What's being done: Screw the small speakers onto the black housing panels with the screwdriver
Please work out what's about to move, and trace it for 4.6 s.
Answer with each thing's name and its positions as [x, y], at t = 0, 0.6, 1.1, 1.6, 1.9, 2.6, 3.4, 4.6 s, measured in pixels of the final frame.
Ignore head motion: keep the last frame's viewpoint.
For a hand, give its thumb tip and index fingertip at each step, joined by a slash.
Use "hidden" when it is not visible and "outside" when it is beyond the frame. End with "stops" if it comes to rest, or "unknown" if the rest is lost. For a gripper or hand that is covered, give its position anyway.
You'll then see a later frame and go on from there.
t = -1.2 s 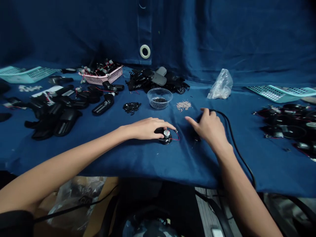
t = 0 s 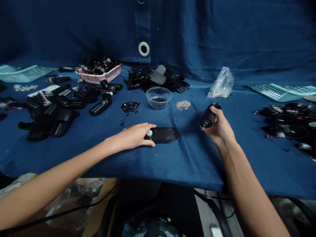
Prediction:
black corded electric screwdriver: [210, 116] [209, 113] [198, 110] [199, 111] [200, 111] [197, 112] [191, 112] [189, 114]
left hand: [156, 145]/[157, 126] [153, 144]/[157, 126] [156, 104]/[157, 105] [155, 103]/[156, 105] [158, 100]/[158, 102] [171, 107]/[170, 108] [176, 123]/[175, 123] [174, 126]/[171, 128]
right hand: [210, 107]/[209, 112] [211, 104]/[209, 109] [198, 103]/[198, 108] [198, 104]/[198, 109] [197, 105]/[198, 110] [195, 105]/[195, 111] [190, 107]/[189, 112] [188, 108]/[188, 114]

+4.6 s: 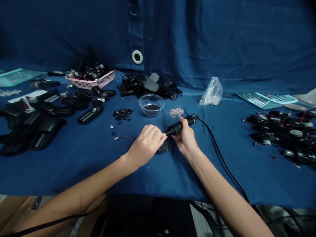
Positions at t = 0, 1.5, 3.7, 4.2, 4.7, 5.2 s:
black corded electric screwdriver: [181, 125] [186, 89] hidden [171, 97] stops
left hand: [165, 138]/[163, 139] [155, 153]/[161, 136] stops
right hand: [180, 117]/[181, 123] [183, 99]/[170, 105] unknown

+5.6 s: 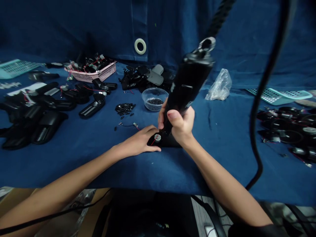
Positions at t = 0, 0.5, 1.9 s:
black corded electric screwdriver: [184, 91] [204, 112] [195, 117]
small wired speaker in black mount: [157, 138] [153, 132] [74, 57]
black oblong housing panel: [171, 142] [173, 135] [90, 56]
left hand: [161, 150]/[164, 132] [156, 145]/[160, 124] [88, 63]/[74, 51]
right hand: [170, 107]/[166, 107] [199, 109]/[199, 111] [180, 122]/[176, 118]

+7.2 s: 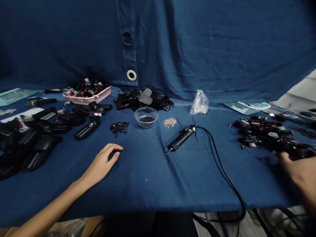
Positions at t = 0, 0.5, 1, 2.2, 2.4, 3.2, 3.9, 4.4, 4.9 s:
small wired speaker in black mount: hidden hidden [246, 135] [147, 150] [147, 152] [148, 157] [149, 157] [147, 161] [148, 160]
left hand: [119, 152]/[122, 149] [119, 153]/[122, 150] [126, 153]/[129, 150] [149, 161]/[148, 146] [148, 162]/[148, 148] [150, 168]/[150, 147] [101, 111]/[100, 108] [125, 107]/[120, 103] [108, 98]/[109, 97]

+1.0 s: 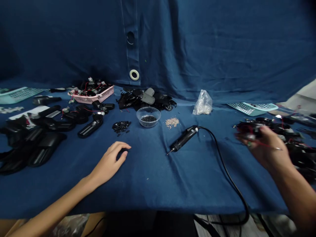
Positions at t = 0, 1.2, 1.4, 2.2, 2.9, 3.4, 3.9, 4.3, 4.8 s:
small wired speaker in black mount: [251, 136] [149, 150] [149, 151] [150, 156] [151, 156] [149, 160] [150, 160] stops
black oblong housing panel: hidden hidden hidden hidden hidden hidden [112, 94] [111, 84] [128, 151]
left hand: [128, 152]/[131, 149] [150, 160]/[150, 145] [150, 162]/[150, 148] [151, 168]/[152, 146] [104, 110]/[103, 107] [128, 106]/[122, 103] [111, 97]/[112, 96] [106, 88]/[106, 86] [120, 146]/[122, 143]
right hand: [248, 128]/[235, 128] [159, 179]/[155, 167] [157, 180]/[158, 167] [152, 153]/[148, 151] [161, 158]/[148, 150] [158, 164]/[145, 161] [150, 165]/[144, 160] [150, 161]/[144, 160] [152, 162]/[147, 155]

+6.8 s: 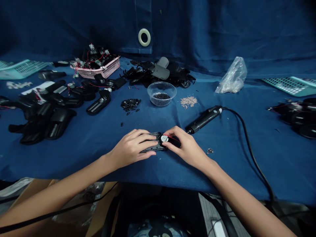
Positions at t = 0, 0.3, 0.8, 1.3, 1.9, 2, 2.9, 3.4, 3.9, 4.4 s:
black corded electric screwdriver: [204, 118] [204, 118] [204, 118] [204, 119] [205, 116] [205, 117] [214, 106] [209, 108] [207, 108] [206, 109]
small wired speaker in black mount: [165, 139] [165, 139] [165, 140] [167, 144] [147, 141] stops
black oblong housing panel: [152, 142] [152, 141] [152, 142] [153, 145] [166, 146] [166, 146] [167, 143] stops
left hand: [153, 152]/[157, 143] [153, 152]/[158, 144] [153, 153]/[158, 144] [165, 144]/[173, 144] [154, 155]/[157, 132] [152, 155]/[158, 134] [155, 157]/[158, 133] [159, 103]/[160, 101] [160, 97]/[161, 100] [169, 98]/[172, 100]
right hand: [165, 142]/[164, 137] [162, 151]/[159, 131] [162, 153]/[158, 132] [197, 112]/[215, 105] [200, 114]/[213, 111] [200, 114]/[213, 111] [215, 99]/[212, 105] [206, 101]/[206, 106] [205, 101]/[204, 106] [205, 102]/[203, 107]

